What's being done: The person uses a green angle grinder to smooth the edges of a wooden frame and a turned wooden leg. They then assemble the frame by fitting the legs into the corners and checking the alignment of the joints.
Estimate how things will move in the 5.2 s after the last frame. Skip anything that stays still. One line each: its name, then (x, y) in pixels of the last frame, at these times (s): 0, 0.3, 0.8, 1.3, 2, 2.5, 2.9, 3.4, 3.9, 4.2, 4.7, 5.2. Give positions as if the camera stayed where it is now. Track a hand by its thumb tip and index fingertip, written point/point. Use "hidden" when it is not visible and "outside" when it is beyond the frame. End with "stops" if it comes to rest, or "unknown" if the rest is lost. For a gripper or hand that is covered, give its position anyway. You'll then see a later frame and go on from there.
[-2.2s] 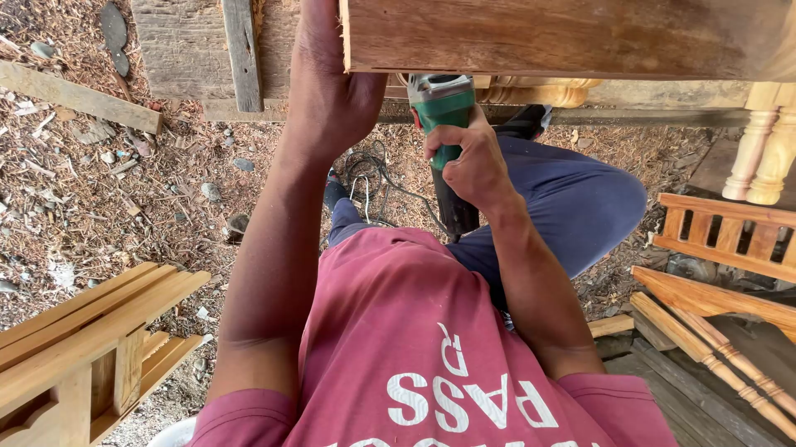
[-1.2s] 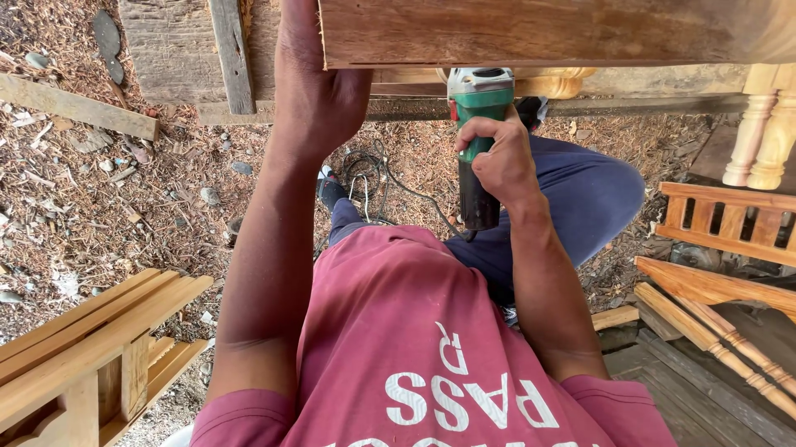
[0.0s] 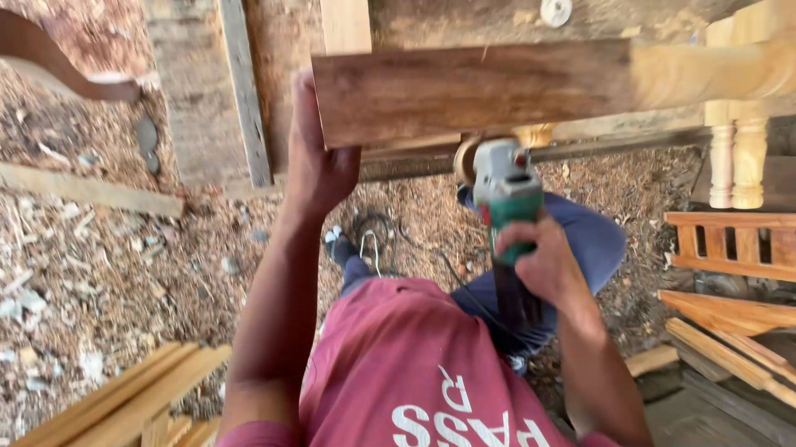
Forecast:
green angle grinder: (511, 223) (533, 301) (520, 268) (484, 248) (539, 237) (489, 262) (544, 251) (603, 245) (659, 246) (696, 242) (746, 237) (545, 218)
wooden frame with turned legs: (510, 89) (506, 87) (478, 83) (454, 88) (451, 80) (441, 85) (431, 80) (451, 87) (477, 88) (489, 89) (506, 91) (445, 86)
left hand: (351, 114)/(341, 90) (393, 132)/(340, 65) (425, 112)/(351, 62) (422, 106)/(353, 63) (423, 107)/(350, 65) (408, 103)/(350, 64) (417, 106)/(351, 65) (423, 114)/(348, 62) stops
right hand: (532, 260)/(499, 255) (561, 358)/(521, 353) (597, 345)/(514, 328) (564, 318)/(469, 306) (613, 319)/(525, 279) (575, 348)/(477, 324) (614, 334)/(526, 308) (673, 344)/(585, 286) (704, 310)/(635, 278) (743, 320)/(666, 267) (783, 309)/(722, 254) (619, 311)/(530, 270)

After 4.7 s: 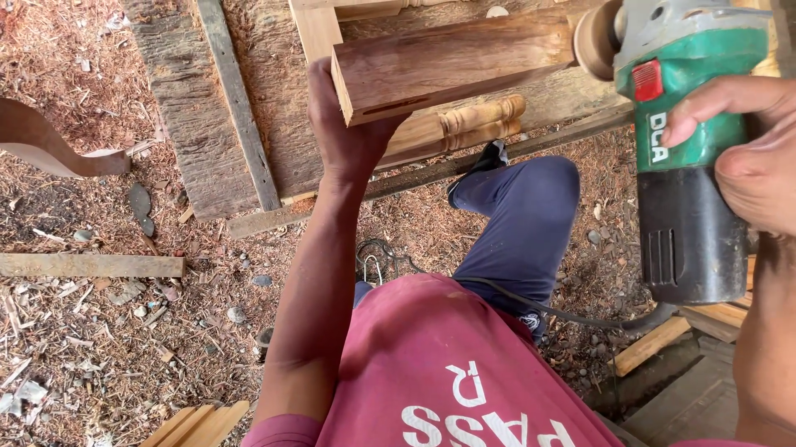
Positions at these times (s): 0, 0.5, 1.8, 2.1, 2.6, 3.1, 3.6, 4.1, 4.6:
green angle grinder: (687, 124) (533, 126) (491, 121) (521, 115) (492, 137) (520, 134) (549, 130) (588, 123) (636, 121)
wooden frame with turned legs: (479, 60) (432, 67) (411, 73) (420, 70) (408, 75) (414, 73) (424, 71) (448, 66) (466, 66)
right hand: (730, 170)/(674, 142) (605, 183)/(531, 170) (563, 173)/(488, 168) (597, 172)/(517, 153) (572, 188)/(493, 180) (590, 185)/(513, 172) (613, 179)/(544, 166) (639, 163)/(576, 148) (664, 147)/(620, 132)

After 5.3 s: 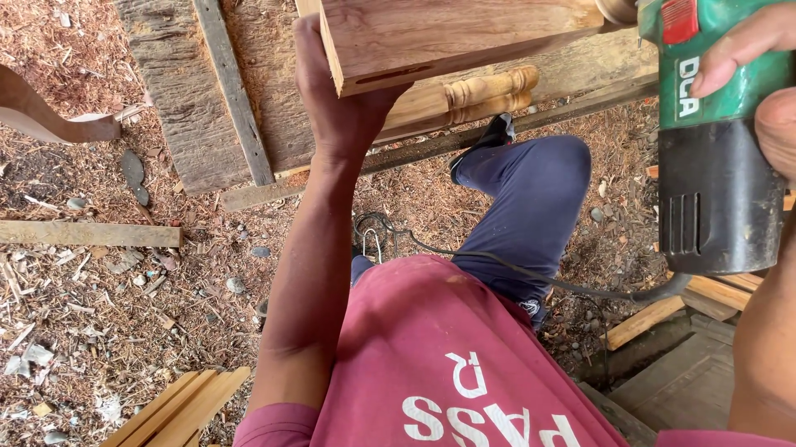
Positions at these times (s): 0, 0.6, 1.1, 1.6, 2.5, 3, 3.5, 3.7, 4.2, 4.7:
green angle grinder: (714, 97) (760, 202) (704, 303) (665, 215) (708, 102) outside (738, 154) (695, 148) (581, 133) (543, 138)
wooden frame with turned legs: (485, 32) (483, 27) (497, 27) (521, 15) (466, 16) (453, 47) (443, 45) (433, 52) (400, 46) (381, 53)
left hand: (421, 63)/(343, 27) (395, 73)/(337, 23) outside (593, 37)/(560, 27) outside (385, 20)/(352, 44) (371, 16)/(354, 37) (328, 30)/(341, 26) (302, 54)/(313, 22) (312, 54)/(305, 33)
right hand: (740, 83)/(701, 84) outside/(769, 220) (688, 328)/(712, 315) (674, 259)/(667, 224) (733, 142)/(714, 106) outside (775, 219)/(729, 197) (728, 234)/(682, 178) (668, 193)/(572, 181) (625, 198)/(531, 193)

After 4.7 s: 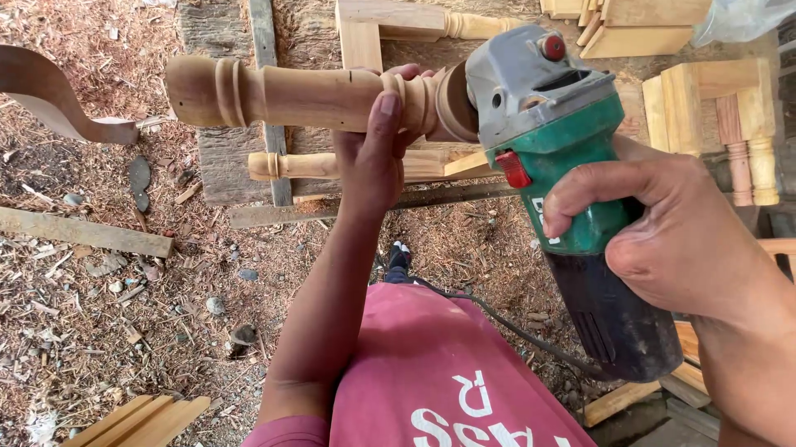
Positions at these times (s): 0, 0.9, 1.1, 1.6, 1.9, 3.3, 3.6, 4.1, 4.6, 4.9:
green angle grinder: (575, 192) (579, 185) (590, 189) (624, 195) (642, 197) (716, 206) (731, 207) (720, 184) (586, 168) (577, 172)
wooden frame with turned legs: (442, 107) (444, 104) (451, 102) (471, 101) (476, 102) (482, 102) (485, 101) (480, 101) (449, 103) (447, 106)
left hand: (388, 98)/(384, 81) (391, 95)/(402, 74) (390, 93)/(397, 76) (388, 94)/(386, 74) (387, 93)/(390, 75) (370, 93)/(369, 69) (368, 93)/(369, 69) (373, 94)/(375, 72) (387, 94)/(394, 75) (390, 95)/(403, 77)
right hand: (640, 251)/(562, 236) (640, 248)/(566, 229) (660, 254)/(577, 233) (685, 266)/(609, 228) (696, 263)/(622, 228) (751, 250)/(699, 226) (748, 229)/(710, 222) (749, 233)/(701, 208) (651, 224)/(573, 201) (648, 230)/(570, 209)

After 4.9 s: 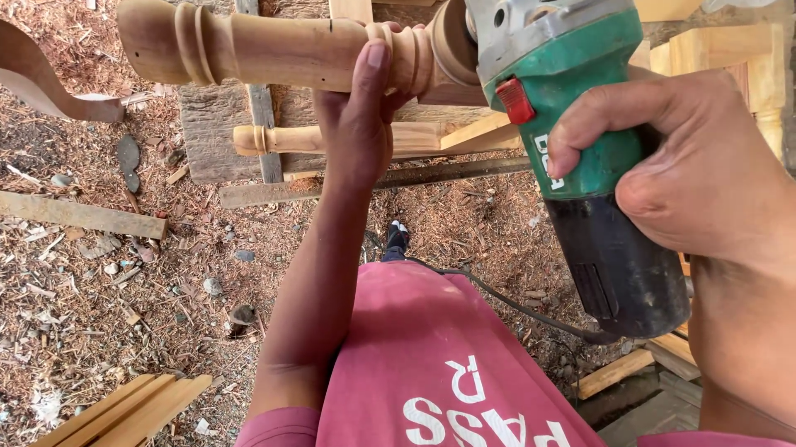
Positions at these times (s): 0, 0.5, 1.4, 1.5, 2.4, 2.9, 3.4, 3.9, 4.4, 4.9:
green angle grinder: (582, 134) (593, 131) (599, 129) (586, 136) (633, 137) (660, 141) (683, 144) (702, 145) (716, 149) (736, 155)
wooden frame with turned legs: (442, 65) (449, 61) (453, 64) (448, 67) (469, 63) (478, 64) (480, 65) stops
left hand: (377, 51)/(393, 31) (377, 50)/(392, 31) (379, 50)/(393, 34) (378, 49)/(399, 34) (375, 50)/(392, 36) (370, 49)/(372, 29) (368, 48)/(376, 29) (366, 50)/(382, 33) (360, 50)/(379, 39) (353, 49)/(364, 31)
right hand: (658, 196)/(574, 175) (661, 198)/(574, 166) (672, 194)/(581, 160) (665, 197)/(572, 166) (694, 198)/(615, 160) (709, 195)/(637, 159) (732, 194)/(661, 160) (720, 164)/(681, 155) (739, 164)/(697, 161) (788, 165)/(721, 173)

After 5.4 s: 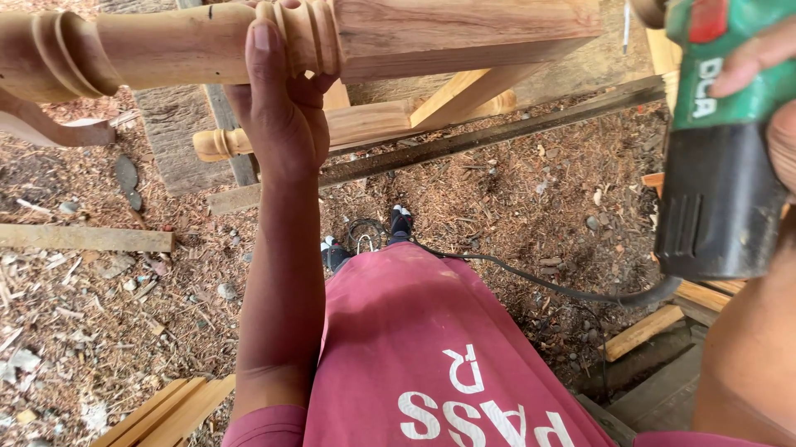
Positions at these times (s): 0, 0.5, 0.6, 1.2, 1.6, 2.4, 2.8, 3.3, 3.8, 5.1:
green angle grinder: (731, 93) (684, 168) (659, 179) (516, 212) (408, 206) (382, 147) (384, 147) (387, 152) stops
wooden frame with turned legs: (410, 32) (407, 35) (404, 39) (441, 28) stops
left hand: (262, 35)/(268, 9) (265, 53)/(248, 26) (261, 59)/(256, 34) (347, 157)/(357, 179) (372, 215)/(357, 216) (383, 192)/(368, 138) (384, 196)/(371, 146) (389, 206)/(374, 156) (389, 219)/(375, 169) (392, 213)/(375, 163)
right hand: (763, 97)/(720, 77) (712, 208)/(691, 182) (692, 227)/(661, 196) (527, 241)/(508, 237) (409, 228)/(391, 218) (357, 174)/(360, 156) (361, 178)/(364, 159) (364, 188)/(366, 170) (366, 199)/(369, 180) (368, 191)/(371, 174)

